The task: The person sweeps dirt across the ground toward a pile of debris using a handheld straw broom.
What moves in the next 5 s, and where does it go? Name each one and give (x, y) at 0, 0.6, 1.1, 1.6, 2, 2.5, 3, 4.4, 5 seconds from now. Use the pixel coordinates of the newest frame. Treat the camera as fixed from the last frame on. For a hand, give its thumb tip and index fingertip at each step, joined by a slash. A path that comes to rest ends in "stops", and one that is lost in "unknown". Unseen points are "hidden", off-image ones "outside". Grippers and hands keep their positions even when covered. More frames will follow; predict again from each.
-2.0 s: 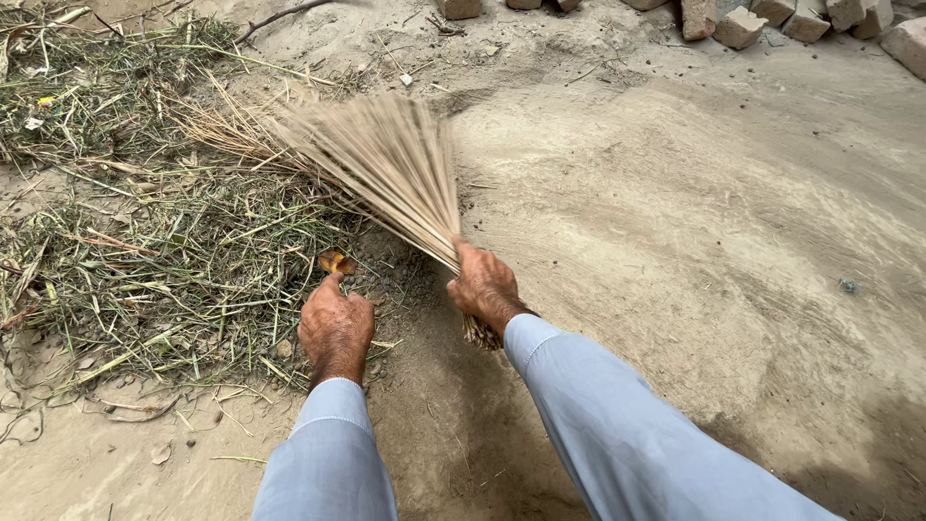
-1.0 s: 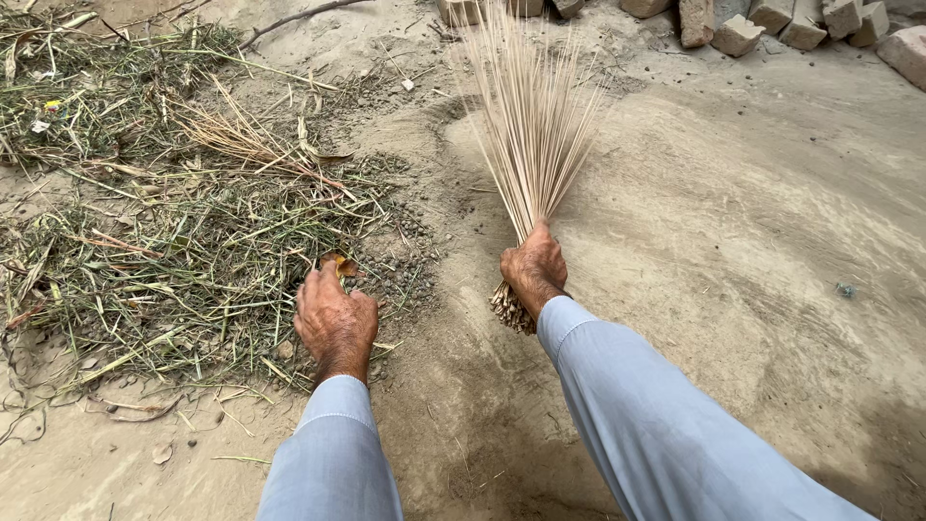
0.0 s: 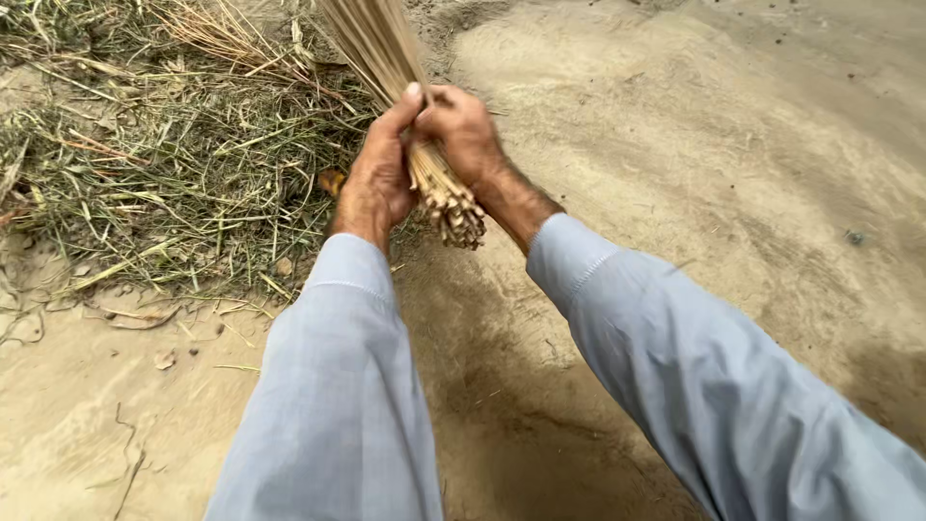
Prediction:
straw hand broom: (394, 80) (506, 76) (481, 119) (574, 146) (383, 179) (223, 83) (548, 76) (452, 72) (387, 111)
dry branched tan stalk: (239, 43) (239, 43) (239, 43) (239, 43) (239, 43) (213, 46) (176, 50) (191, 26) (272, 43)
left hand: (416, 83)/(444, 100) (552, 92)/(519, 90) (528, 159)/(494, 144) (539, 261)/(514, 253) (365, 276)/(342, 281) (254, 162)/(238, 174) (525, 199)/(493, 180) (455, 163)/(439, 162) (406, 184)/(392, 181)
right hand: (426, 116)/(419, 103) (608, 173)/(553, 154) (605, 179)/(538, 169) (605, 229)/(566, 233) (615, 228)/(569, 231) (615, 187)/(581, 197) outside outside/(709, 3) outside/(707, 12)

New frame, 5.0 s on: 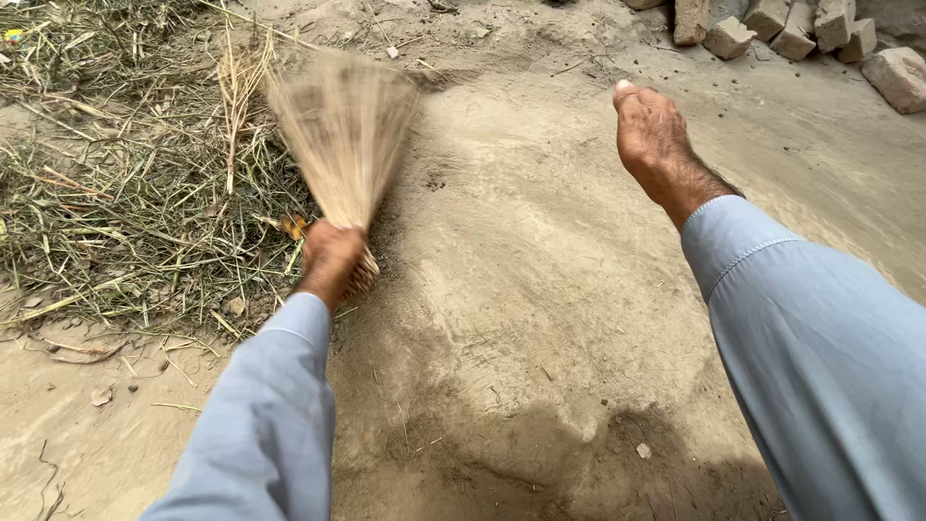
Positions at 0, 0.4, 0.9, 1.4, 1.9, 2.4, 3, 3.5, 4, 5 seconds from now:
straw hand broom: (344, 166) (298, 113) (521, 168) (382, 127) (233, 115) (465, 169) (261, 145) (390, 195) (284, 165) (399, 164)
dry branched tan stalk: (237, 104) (169, 95) (281, 70) (281, 70) (146, 90) (175, 98) (184, 108) (190, 115) (190, 115) (234, 111)
left hand: (359, 233)/(347, 230) (347, 187)/(331, 180) (509, 229)/(496, 227) (395, 184)/(386, 182) (300, 163)/(294, 177) (459, 250)/(449, 239) (313, 218)/(298, 220) (361, 281)/(343, 249) (289, 277)/(247, 245) (364, 272)/(346, 248)
right hand: (618, 81)/(621, 99) (615, 82)/(619, 103) (612, 114)/(618, 142) (610, 130)/(612, 144) (610, 94)/(613, 101) (602, 86)/(606, 106) (625, 99)/(629, 129) (603, 93)/(592, 118) (616, 95)/(605, 123) (598, 99)/(601, 124)

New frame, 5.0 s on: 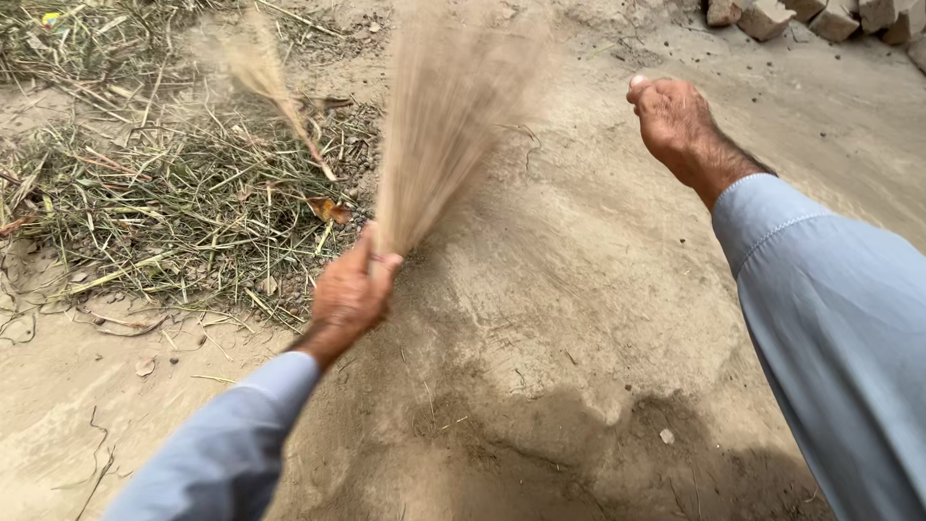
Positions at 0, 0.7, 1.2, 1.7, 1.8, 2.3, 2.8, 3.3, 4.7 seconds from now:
straw hand broom: (431, 145) (190, 96) (434, 111) (406, 158) (353, 138) (205, 66) (547, 146) (368, 120) (312, 124)
dry branched tan stalk: (275, 90) (281, 100) (310, 85) (358, 87) (364, 88) (394, 94) (425, 100) (428, 94) (382, 120)
left hand: (395, 252)/(377, 229) (248, 186)/(237, 186) (414, 199)/(399, 173) (402, 219)/(389, 216) (361, 209)/(349, 208) (258, 114)/(270, 122) (520, 211)/(504, 198) (379, 170)/(368, 167) (337, 167)/(327, 167)
right hand: (635, 80)/(635, 106) (654, 87)/(657, 121) (643, 84)/(645, 97) (674, 92)/(676, 112) (675, 93)/(676, 120) (654, 82)/(664, 77) (660, 84)/(660, 83) (682, 94)/(682, 102) (672, 79)/(675, 111)

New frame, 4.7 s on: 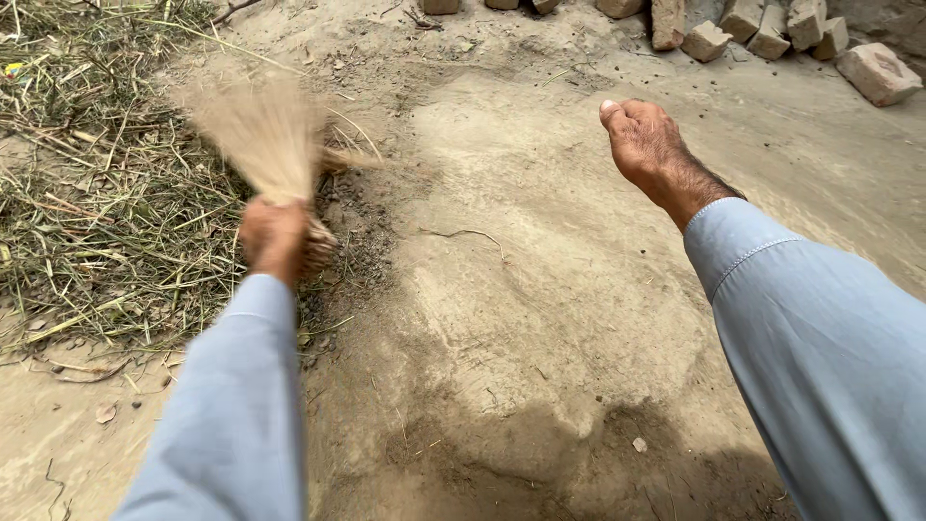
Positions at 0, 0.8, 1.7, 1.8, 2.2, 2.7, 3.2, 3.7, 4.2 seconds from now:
straw hand broom: (269, 162) (378, 154) (173, 127) (209, 132) (406, 150) (297, 157) (221, 97) (468, 159) (325, 153)
dry branched tan stalk: (340, 153) (278, 146) (261, 155) (283, 170) (276, 143) (264, 157) (283, 180) (290, 142) (265, 143)
left hand: (297, 202)/(287, 202) (358, 213)/(344, 196) (218, 189)/(208, 186) (237, 190)/(228, 186) (385, 209)/(369, 190) (311, 198)/(300, 197) (261, 158)/(253, 157) (442, 222)/(435, 202) (340, 205)/(332, 203)
right hand: (605, 103)/(613, 132) (585, 108)/(591, 138) (583, 110)/(590, 133) (577, 114)/(584, 137) (564, 111)/(571, 136) (590, 113)/(595, 138) (569, 113)/(578, 130) (579, 118)/(587, 149) (587, 123)/(596, 152)

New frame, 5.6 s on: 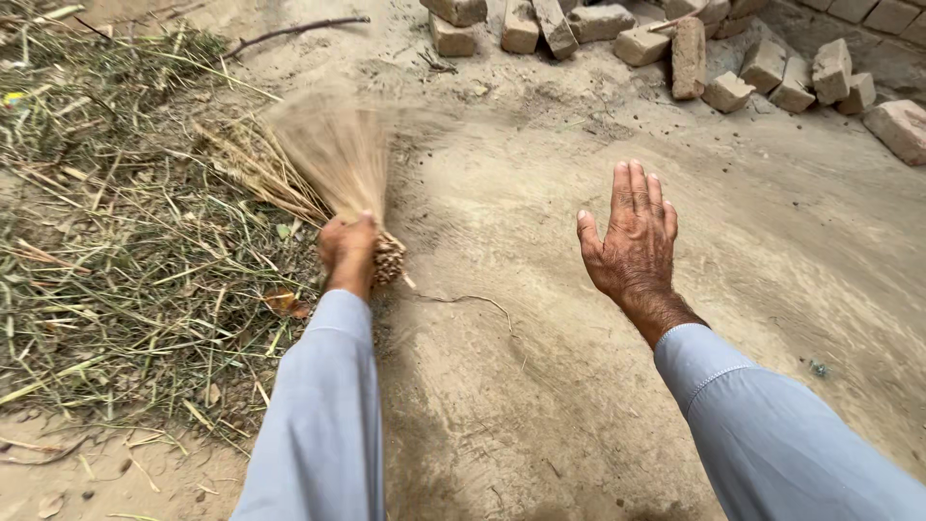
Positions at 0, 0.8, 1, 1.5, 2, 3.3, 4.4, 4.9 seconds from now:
straw hand broom: (344, 177) (433, 217) (487, 241) (282, 219) (294, 183) (279, 202) (291, 224) (328, 180)
dry branched tan stalk: (282, 181) (266, 194) (305, 197) (215, 185) (241, 195) (231, 187) (233, 195) (258, 197)
left hand: (369, 219)/(365, 218) (411, 292)/(404, 266) (463, 320)/(442, 288) (311, 281)/(288, 269) (317, 266)/(302, 251) (303, 281)/(275, 270) (309, 290)/(299, 282) (339, 260)/(307, 249)
right hand: (584, 215)/(626, 166) (579, 184)/(622, 124) (576, 184)/(619, 128) (611, 194)/(648, 146) (566, 183)/(603, 129) (562, 204)/(586, 165) (570, 205)/(595, 165) (576, 187)/(610, 136)

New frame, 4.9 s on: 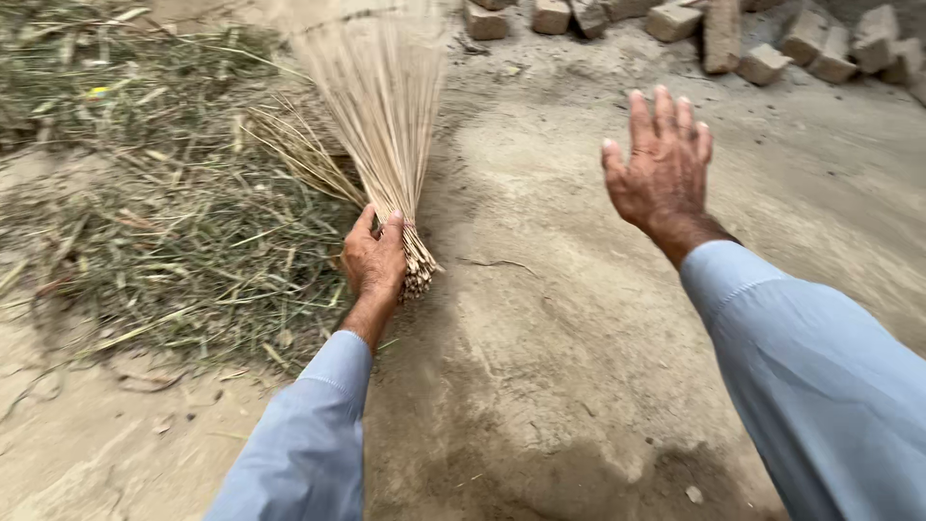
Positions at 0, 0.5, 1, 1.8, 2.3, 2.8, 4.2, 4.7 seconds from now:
straw hand broom: (388, 145) (532, 210) (327, 79) hidden hidden hidden hidden hidden
dry branched tan stalk: (321, 166) (370, 178) (375, 220) (533, 124) (533, 124) (533, 124) (533, 124) hidden
left hand: (397, 216)/(368, 208) (509, 267)/(492, 252) (341, 191)/(307, 187) unknown
right hand: (611, 142)/(644, 95) (617, 185)/(645, 143) (592, 97)/(612, 39) unknown

